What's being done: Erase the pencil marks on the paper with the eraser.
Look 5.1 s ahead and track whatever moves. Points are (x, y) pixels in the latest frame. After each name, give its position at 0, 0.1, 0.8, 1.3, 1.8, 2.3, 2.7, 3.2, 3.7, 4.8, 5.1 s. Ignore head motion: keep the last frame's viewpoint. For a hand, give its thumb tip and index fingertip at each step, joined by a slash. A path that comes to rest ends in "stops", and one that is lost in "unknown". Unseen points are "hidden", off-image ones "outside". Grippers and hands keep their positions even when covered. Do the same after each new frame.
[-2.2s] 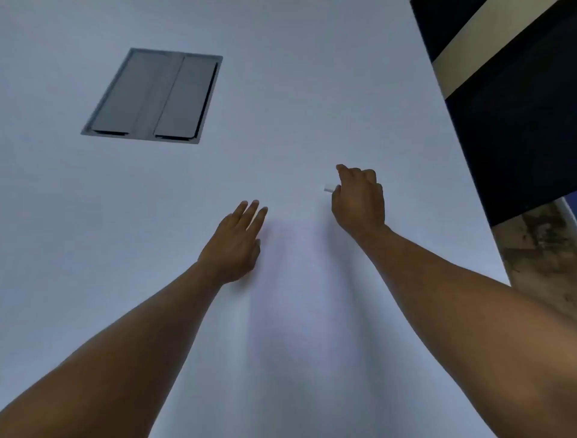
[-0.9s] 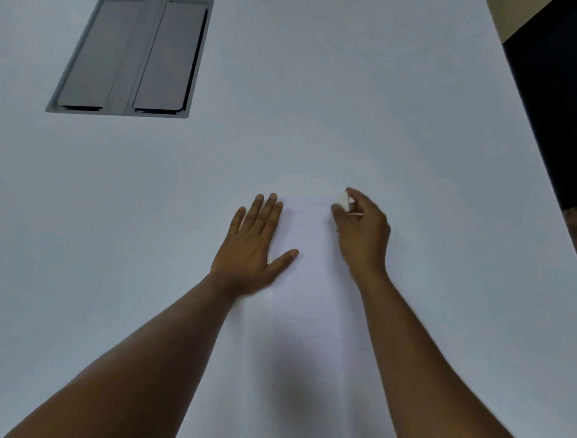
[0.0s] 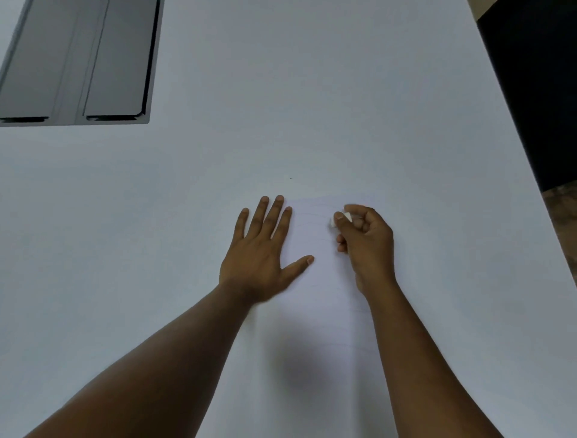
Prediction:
small white eraser: (340, 219) (335, 217) (310, 204) (306, 210) (309, 213) (321, 212) (340, 213) (360, 217) (347, 214) (336, 217) (334, 212)
right hand: (338, 215)/(343, 211) (335, 211)/(334, 208) (310, 202)/(314, 211) (305, 204)/(311, 210) (309, 207)/(313, 213) (319, 204)/(324, 210) (339, 208)/(342, 218) (360, 213)/(363, 223) (346, 207)/(350, 213) (337, 211)/(342, 216) (332, 207)/(338, 212)

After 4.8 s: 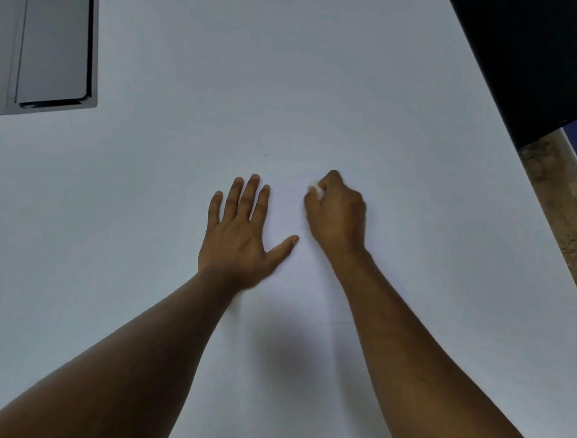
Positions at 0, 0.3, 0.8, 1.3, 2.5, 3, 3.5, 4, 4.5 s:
small white eraser: (317, 190) (315, 184) (307, 188) (335, 191) (261, 199) (258, 207) (256, 202) (268, 197) (298, 190)
left hand: (292, 231)/(263, 183) (292, 232)/(262, 183) (292, 231)/(262, 182) (289, 228)/(259, 176) (276, 243)/(248, 187) (275, 242)/(247, 184) (276, 243)/(245, 182) (277, 242)/(253, 186) (278, 239)/(250, 184)
right hand: (317, 185)/(324, 189) (312, 181)/(319, 186) (306, 181)/(313, 184) (334, 189)/(334, 183) (259, 198)/(263, 187) (258, 205)/(260, 194) (250, 202)/(253, 192) (265, 195)/(270, 181) (297, 189)/(300, 178)

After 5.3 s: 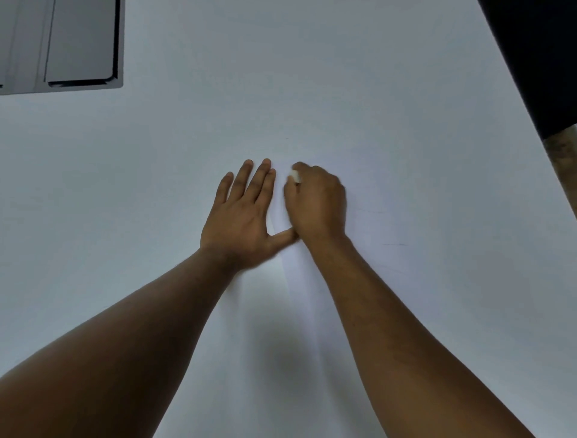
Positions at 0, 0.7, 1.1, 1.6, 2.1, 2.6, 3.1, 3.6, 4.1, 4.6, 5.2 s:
small white eraser: (294, 176) (331, 171) (344, 180) (366, 173) (358, 172) (349, 174) (337, 182) (284, 200) (284, 203) (324, 174) (306, 184)
left hand: (299, 223)/(270, 168) (301, 221)/(269, 165) (301, 221)/(269, 166) (301, 220)/(269, 166) (301, 221)/(269, 166) (300, 221)/(269, 166) (301, 222)/(274, 166) (300, 226)/(271, 168) (298, 224)/(270, 167) (305, 228)/(281, 169) (320, 222)/(296, 154)
right hand: (295, 171)/(297, 162) (331, 170)/(330, 172) (342, 178)/(343, 174) (364, 175)/(363, 175) (362, 175)/(359, 171) (351, 175)/(350, 166) (338, 184)/(335, 177) (281, 198)/(280, 192) (282, 204)/(279, 195) (325, 174)/(322, 168) (299, 185)/(306, 182)

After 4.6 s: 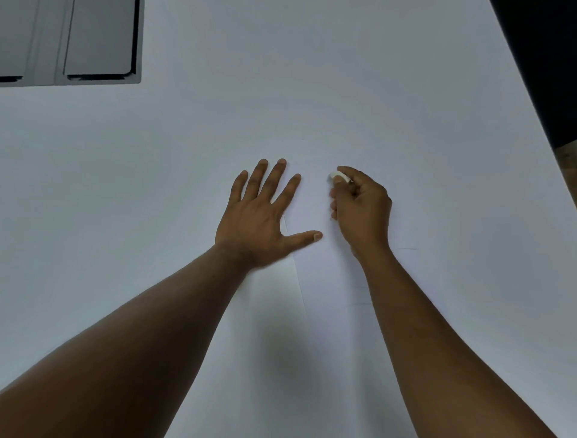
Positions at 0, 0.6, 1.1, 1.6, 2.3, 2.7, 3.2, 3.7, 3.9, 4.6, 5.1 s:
small white eraser: (339, 176) (320, 186) (345, 185) (352, 185) (354, 190) (401, 184) (392, 181) (385, 176) (389, 171) (306, 220) (323, 204)
left hand: (318, 229)/(296, 170) (334, 224)/(311, 155) (335, 223)/(321, 161) (336, 224)/(320, 160) (336, 224)/(320, 161) (337, 225)/(320, 161) (337, 225)/(320, 161) (336, 225)/(321, 160) (337, 225)/(322, 161) (316, 240)/(298, 175) (321, 242)/(308, 176)
right hand: (339, 177)/(336, 170) (314, 186)/(320, 184) (341, 181)/(347, 183) (349, 180)/(355, 181) (353, 187)/(357, 189) (399, 184)/(402, 186) (390, 179)/(393, 180) (387, 175)/(390, 179) (385, 170)/(385, 172) (302, 219)/(304, 213) (321, 202)/(325, 197)

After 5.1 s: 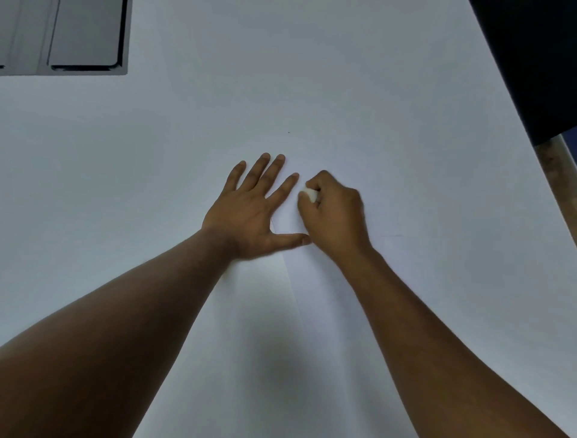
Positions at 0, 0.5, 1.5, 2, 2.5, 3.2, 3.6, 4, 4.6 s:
small white eraser: (309, 193) (341, 189) (328, 195) (339, 196) (360, 200) (392, 203) (335, 201) (367, 189) (384, 178)
left hand: (306, 231)/(295, 167) (307, 231)/(295, 167) (337, 226)/(325, 161) (340, 225)/(325, 160) (339, 225)/(325, 159) (339, 225)/(325, 159) (338, 223)/(323, 159) (340, 225)/(315, 153) (339, 225)/(315, 153)
right hand: (307, 191)/(311, 186) (337, 188)/(341, 189) (323, 194)/(326, 191) (338, 191)/(341, 191) (359, 198)/(361, 198) (389, 199)/(393, 200) (332, 196)/(334, 193) (364, 185)/(365, 185) (376, 177)/(376, 177)

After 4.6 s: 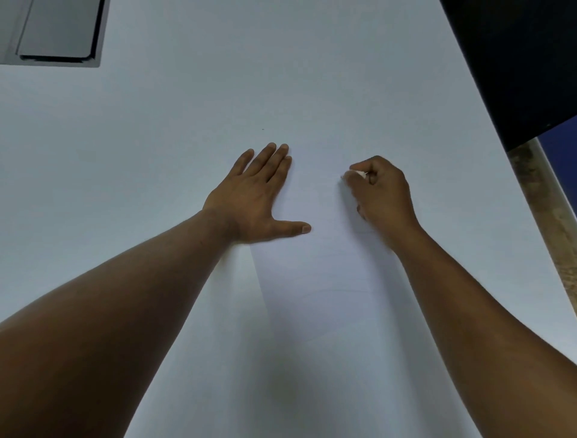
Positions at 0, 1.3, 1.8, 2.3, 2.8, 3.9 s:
small white eraser: (355, 175) (322, 190) (323, 190) (322, 184) (267, 214) (275, 214)
left hand: (309, 221)/(287, 150) (314, 186)/(313, 186) (296, 184)/(300, 171) (270, 239)/(252, 171) (271, 249)/(253, 172) (272, 248)/(262, 176)
right hand: (347, 173)/(348, 174) (332, 189)/(322, 194) (334, 190)/(324, 193) (317, 189)/(316, 178) (271, 214)/(271, 220) (272, 208)/(280, 210)

